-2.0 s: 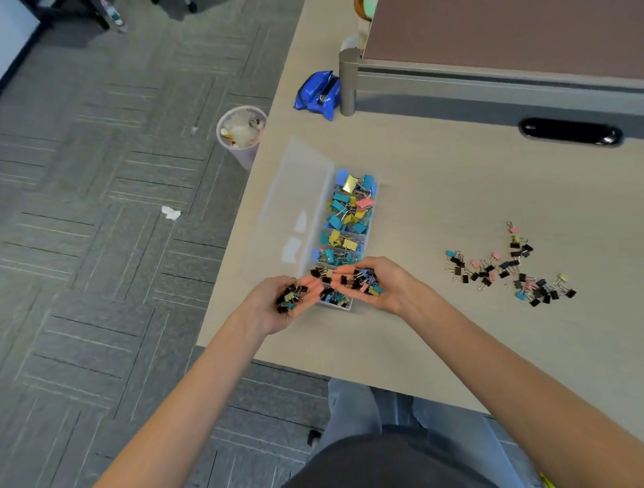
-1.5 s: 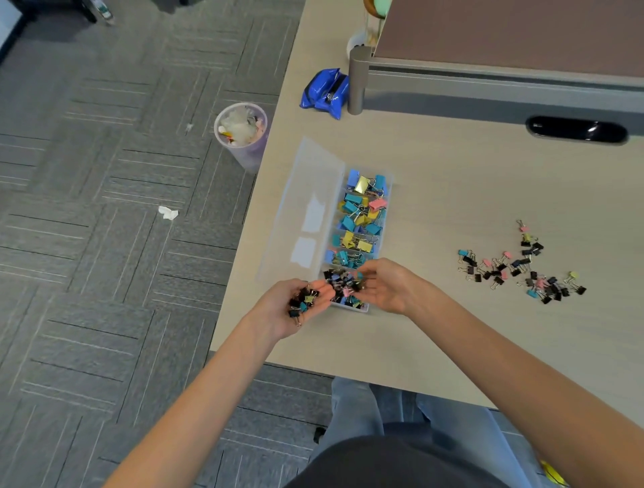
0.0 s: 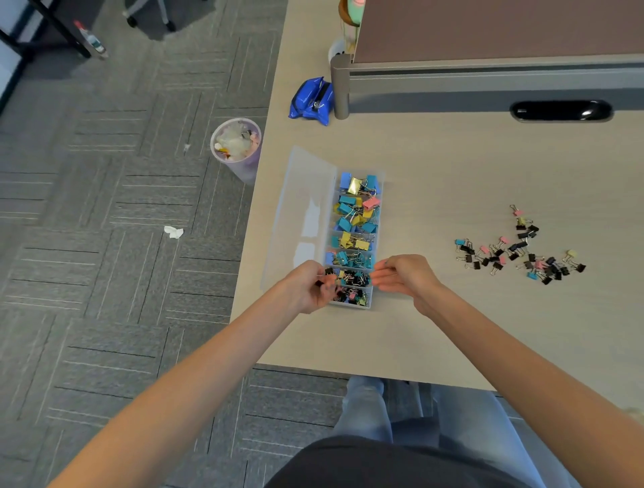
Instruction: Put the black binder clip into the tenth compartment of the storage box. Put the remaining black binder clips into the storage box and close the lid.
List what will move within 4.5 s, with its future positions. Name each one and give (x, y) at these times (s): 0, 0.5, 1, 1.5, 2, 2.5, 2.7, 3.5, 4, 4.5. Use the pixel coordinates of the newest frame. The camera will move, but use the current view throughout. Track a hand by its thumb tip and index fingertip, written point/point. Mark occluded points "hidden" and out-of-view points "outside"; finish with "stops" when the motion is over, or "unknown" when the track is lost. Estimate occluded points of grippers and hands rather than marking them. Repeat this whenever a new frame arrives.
handful of mostly black binder clips: (538, 260) (538, 260) (538, 260) (538, 260) (538, 260) (542, 263) (528, 252) (533, 250) (555, 241) (572, 251)
handful of mostly black binder clips: (482, 256) (482, 256) (482, 256) (482, 256) (482, 256) (513, 256) (509, 253) (488, 253) (491, 248) (493, 244)
left hand: (323, 281)/(336, 282) (337, 282)/(336, 274) (372, 264)/(380, 271) (461, 257)/(474, 259) (510, 259)/(499, 232) (512, 261)/(525, 231) (508, 257)/(523, 226) (509, 268)/(493, 228) (523, 263)/(509, 226) (519, 238)/(509, 238)
right hand: (387, 265)/(375, 270) (391, 274)/(381, 277) (407, 275)/(398, 277) (502, 266)/(491, 265) (589, 270)/(585, 256) (534, 279)/(565, 234) (517, 266)/(540, 218) (520, 236)/(524, 236) (547, 218)/(557, 235) (564, 229)/(578, 238)

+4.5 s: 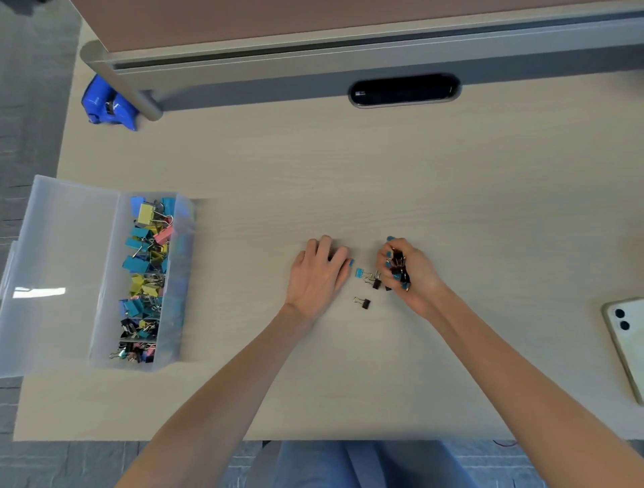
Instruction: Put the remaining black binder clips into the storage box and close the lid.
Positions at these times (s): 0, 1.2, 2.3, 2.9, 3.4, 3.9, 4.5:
handful of mostly black binder clips: (399, 268) (373, 269) (226, 332) (166, 351) (164, 346) (138, 343) (118, 349)
handful of mostly black binder clips: (324, 264) (296, 275) (139, 359) (94, 363) (113, 354) (104, 365) hidden
left hand: (344, 257)/(333, 258) (305, 246)/(299, 256) (149, 335)/(171, 328) (93, 354)/(126, 350) (89, 346)/(124, 344) (58, 353)/(94, 355) (73, 343)/(102, 342)
right hand: (385, 245)/(392, 258) (362, 245)/(358, 256) (214, 311)/(193, 316) (154, 339)/(121, 345) (150, 339)/(125, 344) (131, 340)/(115, 338) (122, 340)/(138, 338)

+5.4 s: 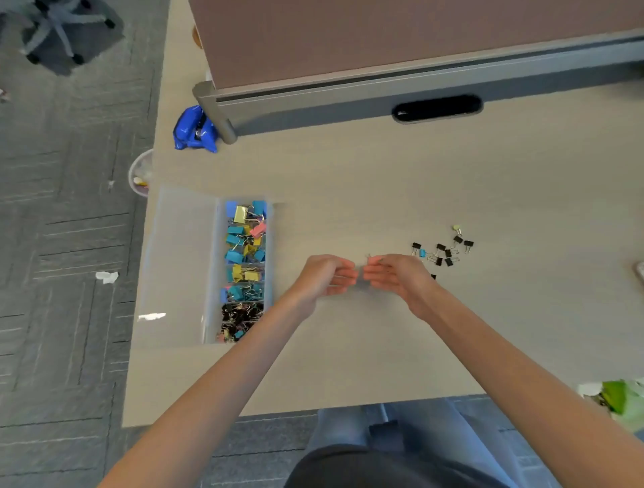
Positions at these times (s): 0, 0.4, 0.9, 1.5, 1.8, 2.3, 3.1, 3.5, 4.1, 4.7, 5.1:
small bunch of binder clips: (455, 247) (455, 247) (450, 251) (448, 249) (450, 247) (440, 240) (443, 246) (439, 250) (464, 240) (477, 246) (463, 256)
small bunch of binder clips: (408, 258) (408, 258) (409, 258) (420, 254) (421, 251) (403, 249) (392, 247) (388, 254) (379, 256) (389, 281) (389, 280)
left hand: (345, 263)/(355, 265) (381, 264)/(386, 247) (400, 272)/(391, 240) (436, 270)/(426, 239) (432, 253)/(417, 248) (418, 242)/(409, 251) (403, 222)/(397, 254) (382, 226)/(395, 243) (383, 244)/(397, 249) (413, 273)/(385, 280) (399, 270)/(390, 272)
right hand: (380, 263)/(368, 263) (457, 256)/(442, 245) (435, 288)/(458, 226) (451, 283)/(466, 237) (439, 268)/(451, 224) (427, 242)/(431, 234) (427, 239)/(435, 246) (438, 254)/(439, 253) (440, 222)/(463, 237) (459, 238)/(477, 253) (438, 254)/(450, 243)

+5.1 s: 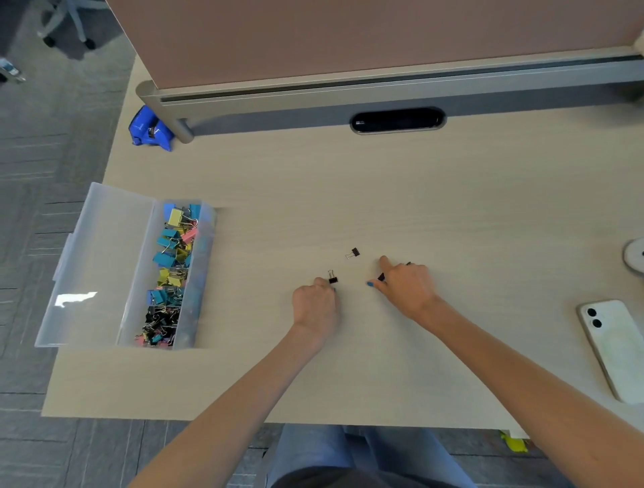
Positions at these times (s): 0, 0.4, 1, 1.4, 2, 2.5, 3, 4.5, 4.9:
small bunch of binder clips: (396, 280) (364, 277) (234, 291) (173, 314) (166, 322) (155, 327) hidden hidden hidden
small bunch of binder clips: (317, 298) (300, 290) (154, 310) (126, 331) (98, 333) (127, 329) (142, 335) hidden hidden
left hand: (326, 289)/(321, 288) (315, 279)/(309, 289) (176, 298)/(177, 309) (138, 328)/(135, 327) (105, 319)/(117, 328) (114, 332)/(132, 328) (117, 317)/(137, 311) (334, 278)/(341, 272) (342, 268)/(345, 267)
right hand: (369, 276)/(386, 265) (342, 268)/(354, 273) (212, 286)/(225, 299) (147, 312)/(166, 312) (150, 317)/(147, 318) (160, 309)/(172, 309) (176, 299)/(165, 309) (406, 279)/(394, 275) (404, 265)/(399, 255)

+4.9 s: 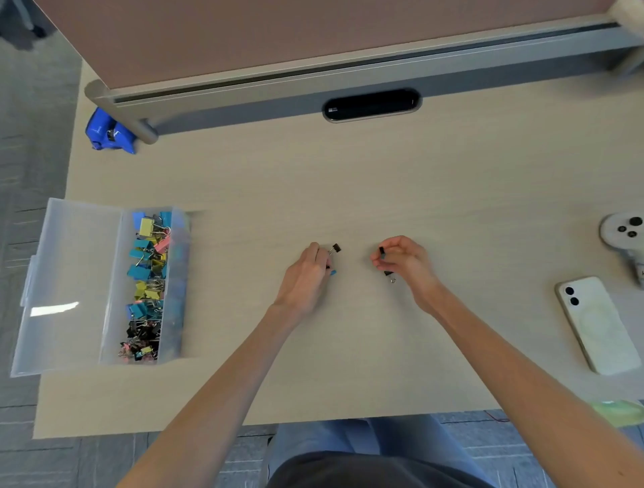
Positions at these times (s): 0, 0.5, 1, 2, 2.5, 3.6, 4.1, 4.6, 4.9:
few black binder clips: (386, 262) (393, 266) (391, 268) (388, 254) (293, 287) (143, 331) (137, 340) hidden hidden
pair of black binder clips: (331, 259) (328, 235) (327, 251) (330, 248) (251, 271) (105, 349) (112, 348) (122, 346) hidden
left hand: (324, 266)/(326, 264) (325, 233)/(335, 236) (330, 237)/(330, 242) (332, 245)/(326, 240) (251, 264)/(259, 273) (101, 356)/(118, 345) (106, 353)/(130, 342) (90, 354)/(112, 341) (76, 336)/(79, 328)
right hand: (385, 259)/(379, 250) (381, 275)/(401, 271) (381, 261)/(381, 266) (379, 253)/(390, 249) (278, 277)/(279, 280) (133, 336)/(139, 323) (156, 325)/(141, 330) (158, 328)/(143, 331) (159, 321)/(138, 325)

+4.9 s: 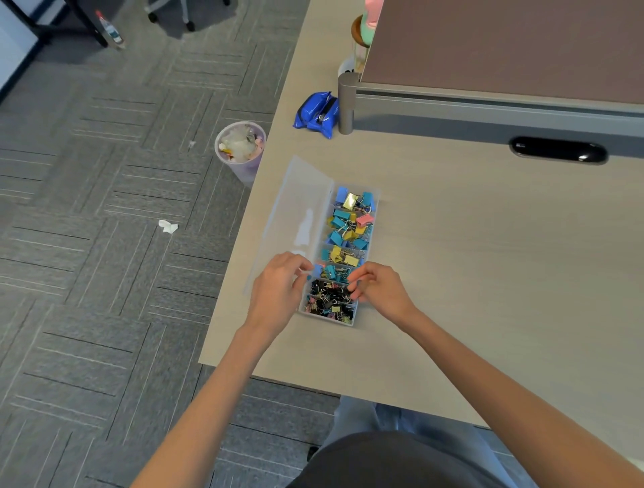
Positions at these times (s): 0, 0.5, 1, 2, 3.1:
clear plastic storage box with hinged lid: (337, 254) (338, 253) (341, 252) (346, 254) (430, 238)
left hand: (302, 276)/(311, 270) (277, 257)/(262, 232) (299, 242)/(304, 239) (374, 274)/(322, 240) (424, 259)/(432, 196)
right hand: (368, 285)/(351, 283) (369, 280)/(376, 269) (375, 277)/(368, 267) (366, 245)/(374, 242) (478, 250)/(472, 230)

